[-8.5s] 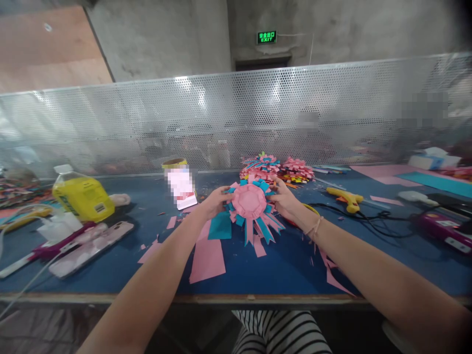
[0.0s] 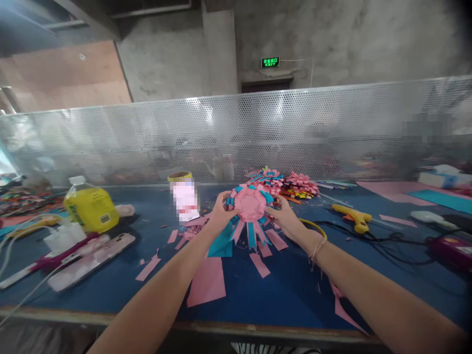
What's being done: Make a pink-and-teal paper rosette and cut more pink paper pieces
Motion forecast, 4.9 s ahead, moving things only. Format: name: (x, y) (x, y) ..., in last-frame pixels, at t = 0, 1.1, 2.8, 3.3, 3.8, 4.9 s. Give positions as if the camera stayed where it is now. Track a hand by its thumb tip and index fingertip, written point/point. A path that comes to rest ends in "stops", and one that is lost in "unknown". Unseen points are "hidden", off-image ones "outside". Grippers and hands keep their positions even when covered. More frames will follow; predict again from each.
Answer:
pink-and-teal paper rosette: (250, 206) (256, 207) hidden hidden (237, 217) (238, 217)
short pink paper strip: (277, 239) (277, 239) (278, 240) (278, 227) stops
left hand: (239, 210)/(232, 193) (246, 213)/(241, 205) unknown
right hand: (265, 206)/(274, 195) (266, 209)/(271, 203) (276, 237)/(267, 226) (281, 220)/(279, 219) (281, 208)/(275, 204) (286, 219)/(289, 217)

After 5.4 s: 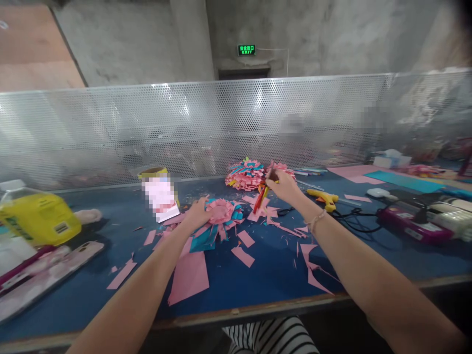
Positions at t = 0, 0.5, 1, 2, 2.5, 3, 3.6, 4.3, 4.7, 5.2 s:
red-and-yellow scissors: (263, 195) (272, 188) (272, 183) (296, 187) (292, 187) (288, 188) (287, 187) (289, 187) (282, 190) (279, 192)
small pink paper piece: (271, 212) (271, 212) (271, 212) (271, 212) (271, 212) (271, 212) (271, 210) (257, 192) (270, 192) (263, 190)
left hand: (213, 211)/(208, 201) (226, 208)/(223, 206) (226, 213)/(225, 217) (256, 214)/(259, 213) unknown
right hand: (268, 180)/(267, 180) (272, 171)/(265, 171) (271, 183)/(269, 182) (292, 170)/(285, 186) (291, 173)/(284, 183) (283, 173)/(279, 182) (281, 175)/(278, 183) (284, 174)/(279, 181) (267, 182)/(270, 187) (267, 192)/(266, 189)

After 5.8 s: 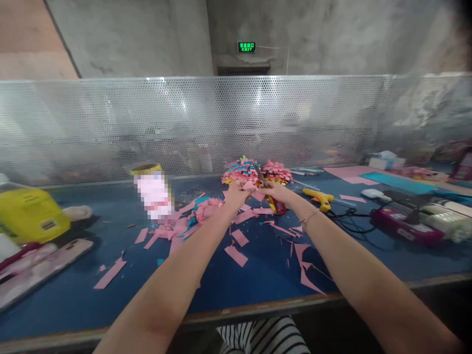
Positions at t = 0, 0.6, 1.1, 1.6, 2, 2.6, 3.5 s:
red-and-yellow scissors: (270, 193) (270, 191) (271, 191) (270, 191) (262, 194) (254, 196) (256, 197)
small pink paper piece: (249, 187) (256, 180) (256, 180) (255, 180) (238, 176) (223, 173) (236, 176)
left hand: (254, 190)/(250, 186) (253, 198)/(255, 193) (253, 199)/(258, 186) (254, 186)/(253, 187) (246, 185)/(241, 187) (229, 180)/(228, 181) (242, 182)/(238, 184)
right hand: (257, 192)/(260, 191) (257, 192)/(262, 189) (258, 191)/(263, 187) (258, 191)/(262, 188) (259, 186)/(256, 187) (249, 203)/(252, 194) (249, 199)/(250, 194)

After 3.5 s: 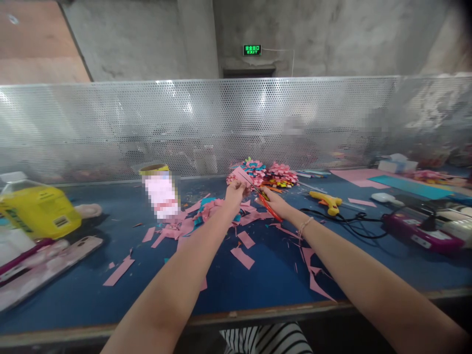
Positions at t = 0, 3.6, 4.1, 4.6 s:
small pink paper piece: (242, 177) (249, 182) (250, 183) (254, 189)
left hand: (248, 183)/(245, 185) (254, 183)/(247, 190) (256, 184)/(249, 192) (257, 188)/(254, 191)
right hand: (255, 200)/(256, 195) (253, 193)/(260, 198) (255, 193)/(259, 198) (267, 194)/(270, 188)

